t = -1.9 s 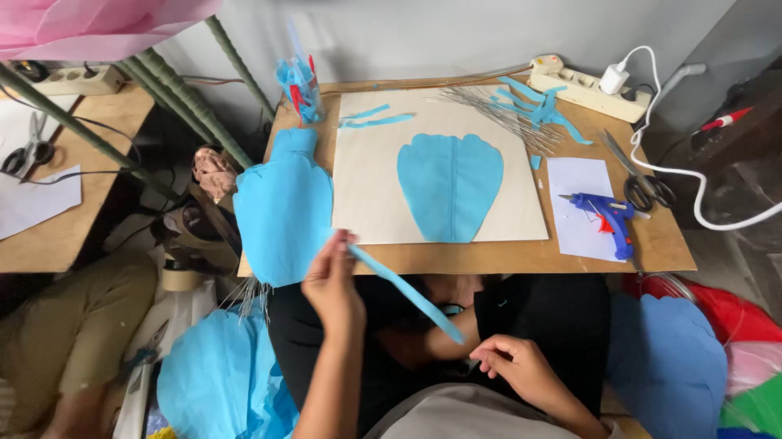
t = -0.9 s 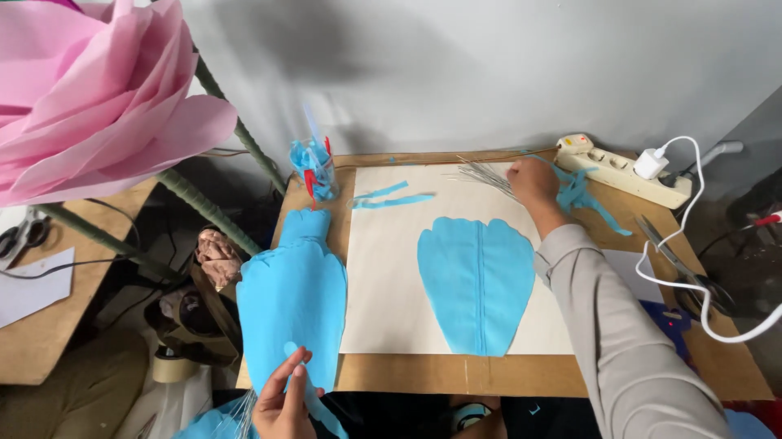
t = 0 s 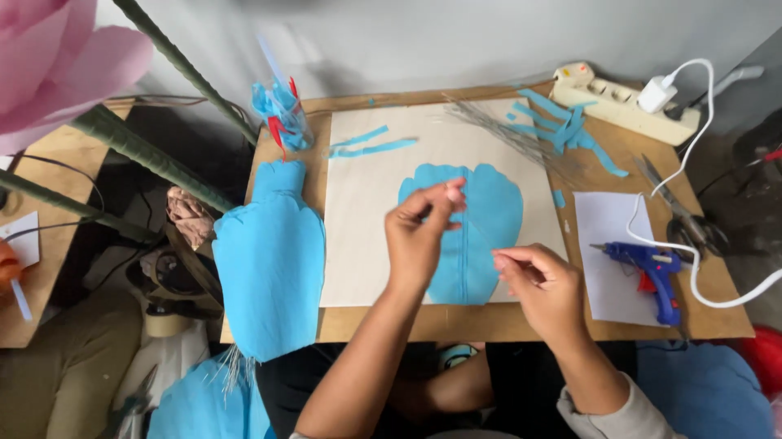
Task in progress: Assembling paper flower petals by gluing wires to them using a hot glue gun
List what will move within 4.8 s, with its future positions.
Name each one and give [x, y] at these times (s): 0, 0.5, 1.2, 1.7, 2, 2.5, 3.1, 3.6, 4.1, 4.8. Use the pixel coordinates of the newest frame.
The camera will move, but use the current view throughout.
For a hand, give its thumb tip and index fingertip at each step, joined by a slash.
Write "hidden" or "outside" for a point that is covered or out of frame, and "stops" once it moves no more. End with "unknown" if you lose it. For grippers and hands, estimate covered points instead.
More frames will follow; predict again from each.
long blue paper strip: [385, 283] [405, 250] [400, 247] [403, 247] [407, 250] [403, 252] [411, 254] [415, 255] [408, 250] [408, 251]
thin metal wire: [477, 226] [479, 230] [466, 222] [456, 226] [452, 226] [435, 221] [436, 216] [428, 226] [406, 202] [421, 196]
left hand: [455, 192]/[458, 186] [486, 225]/[486, 216] [479, 228]/[479, 218] [478, 233]/[477, 223] [476, 240]/[476, 231] [472, 241]/[468, 229] [489, 260]/[483, 248] [485, 259]/[481, 252] [474, 250]/[470, 240] [478, 257]/[477, 247]
right hand: [499, 259]/[497, 255] [516, 280]/[510, 281] [514, 287]/[508, 288] [508, 261]/[505, 259] [510, 260]/[507, 264] [508, 266]/[505, 264] [498, 266]/[496, 272] [500, 266]/[497, 273] [500, 274]/[498, 275] [501, 280]/[498, 287]

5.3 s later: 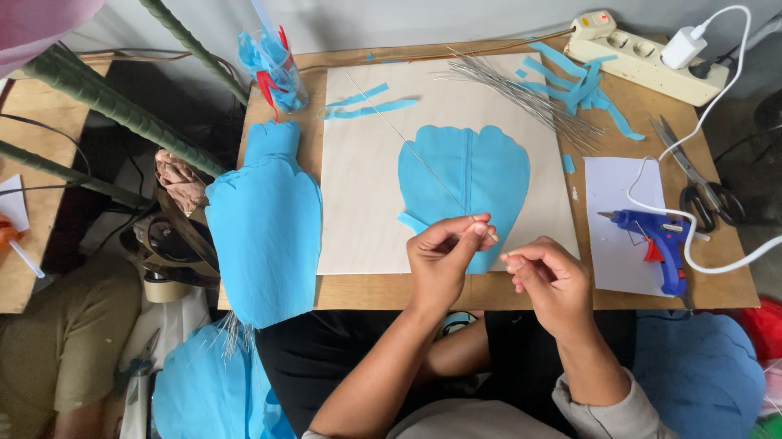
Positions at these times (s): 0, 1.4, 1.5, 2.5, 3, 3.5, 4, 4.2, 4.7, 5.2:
long blue paper strip: [412, 222] [397, 203] [398, 203] hidden hidden [414, 224] [362, 275] [364, 280] [356, 250] [356, 250]
thin metal wire: [422, 162] [464, 214] [464, 214] [457, 212] [452, 213] [456, 208] [487, 194] [488, 182] [511, 172] [471, 187]
left hand: [484, 226]/[484, 216] [391, 158]/[396, 161] [393, 159]/[400, 161] [429, 195]/[431, 193] [433, 202]/[436, 199] [492, 247]/[483, 239] [329, 193]/[345, 178] [392, 210]/[381, 184] [470, 252]/[481, 211] [454, 205]/[440, 176]
right hand: [510, 254]/[506, 260] [558, 283]/[558, 282] [557, 284]/[557, 282] [539, 286]/[541, 276] [531, 288]/[530, 285] [525, 278]/[521, 278] [519, 268]/[516, 252] [509, 261]/[507, 242] [537, 258]/[536, 239] [521, 265]/[513, 250]

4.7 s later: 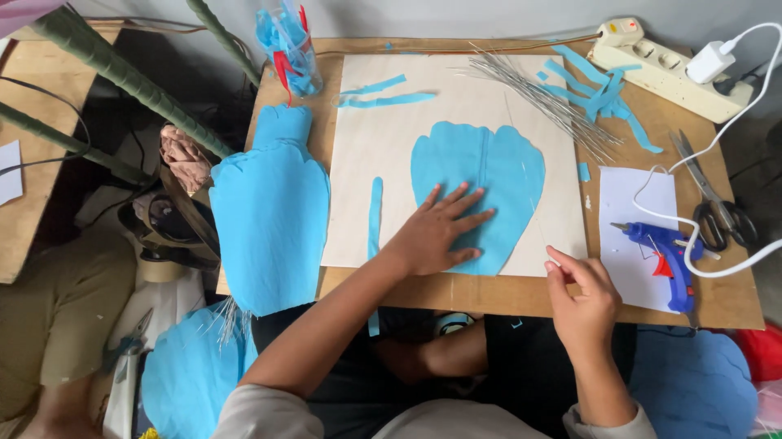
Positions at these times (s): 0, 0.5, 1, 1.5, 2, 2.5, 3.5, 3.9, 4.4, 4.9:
thin metal wire: [528, 177] [486, 188] [460, 196] [457, 201] stops
left hand: [480, 254]/[494, 214] [467, 205]/[454, 175] [438, 202]/[431, 169] [442, 196]/[435, 163] [456, 203]/[436, 164] [464, 206]/[434, 163] [462, 209]/[433, 165] [463, 207]/[434, 165] [462, 203]/[435, 163] [413, 138]/[420, 139]
right hand: [548, 265]/[548, 246] [531, 271]/[524, 256] [504, 266]/[498, 253] [499, 267]/[493, 254] [504, 280]/[505, 268] [504, 281]/[500, 273] [505, 288]/[499, 276] [538, 281]/[535, 266] [501, 273]/[502, 261] [515, 281]/[510, 272]

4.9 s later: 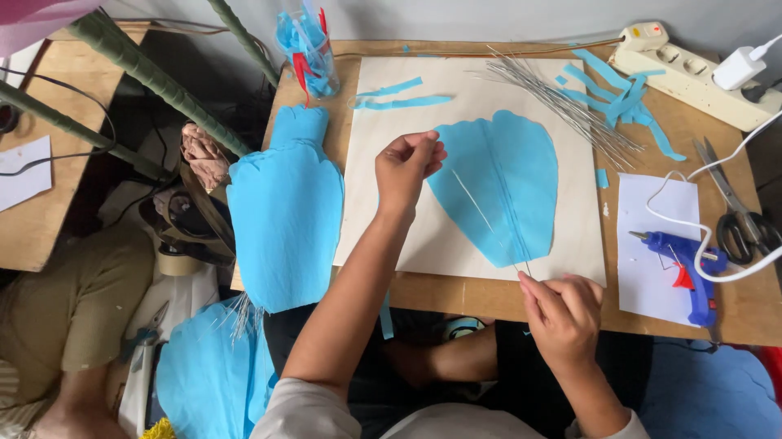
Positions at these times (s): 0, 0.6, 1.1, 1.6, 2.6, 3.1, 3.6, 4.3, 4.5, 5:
thin metal wire: [474, 204] [490, 201] [498, 203] [497, 208] [503, 192] [519, 191] [474, 197] stops
left hand: [430, 138]/[436, 139] [440, 128]/[446, 129] [453, 121]/[459, 134] [461, 127]/[464, 137] [491, 175]/[493, 169] [454, 157]/[445, 136] [464, 210]/[451, 162] [462, 207]/[448, 158] [463, 208]/[448, 159] [470, 205]/[448, 158]
right hand: [529, 283]/[524, 273] [548, 283]/[541, 274] [547, 292]/[545, 278] [548, 305]/[547, 296] [546, 301]/[545, 291] [547, 290]/[549, 277] [508, 275]/[503, 261] [508, 276]/[502, 264] [508, 276]/[503, 264] [508, 280]/[506, 271]

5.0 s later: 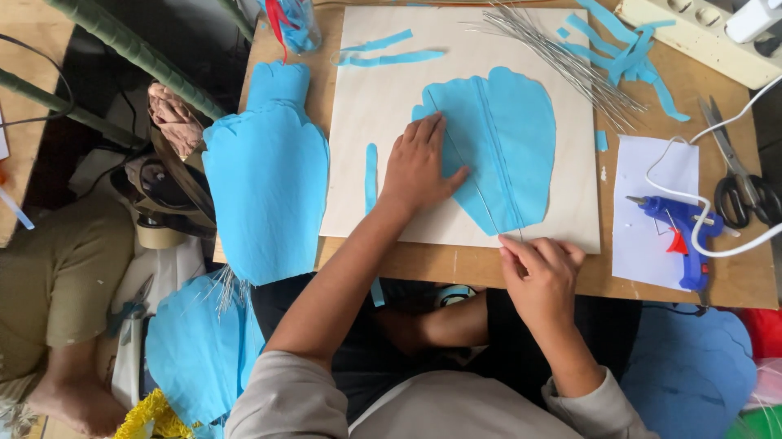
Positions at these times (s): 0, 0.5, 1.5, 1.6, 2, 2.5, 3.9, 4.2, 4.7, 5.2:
blue hot glue gun: [683, 221] [683, 221] [683, 221] [683, 221] [695, 230] [708, 227] [482, 76] [485, 77] [485, 80] [479, 78]
right hand: [503, 250]/[501, 241] [502, 252]/[500, 243] [505, 255]/[501, 243] [532, 252]/[532, 244] [695, 253]/[724, 252] [713, 268]/[715, 250] [478, 87]/[488, 96] [482, 89]/[492, 98] [486, 93]/[495, 99] [478, 97]/[504, 94]

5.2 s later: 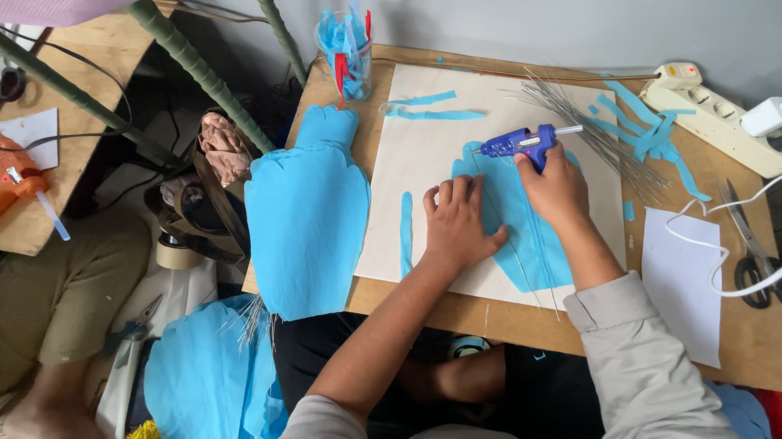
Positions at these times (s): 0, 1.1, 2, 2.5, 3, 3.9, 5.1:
long blue paper strip: [406, 262] [406, 262] [406, 262] [406, 262] [406, 262] [406, 262] [554, 336]
blue hot glue gun: [525, 145] [530, 150] [535, 155] [597, 150] [674, 297] [732, 307] [732, 307]
left hand: [506, 230]/[479, 179] [505, 228]/[478, 177] [508, 228]/[481, 177] [510, 230]/[484, 177] [506, 233]/[481, 182] [487, 216]/[481, 179] [501, 223]/[471, 170]
right hand: [519, 160]/[540, 159] [521, 163]/[543, 162] [525, 174]/[552, 166] [578, 170]/[590, 164] [673, 311]/[683, 313] [462, 233]/[462, 227] [562, 251]/[550, 246]

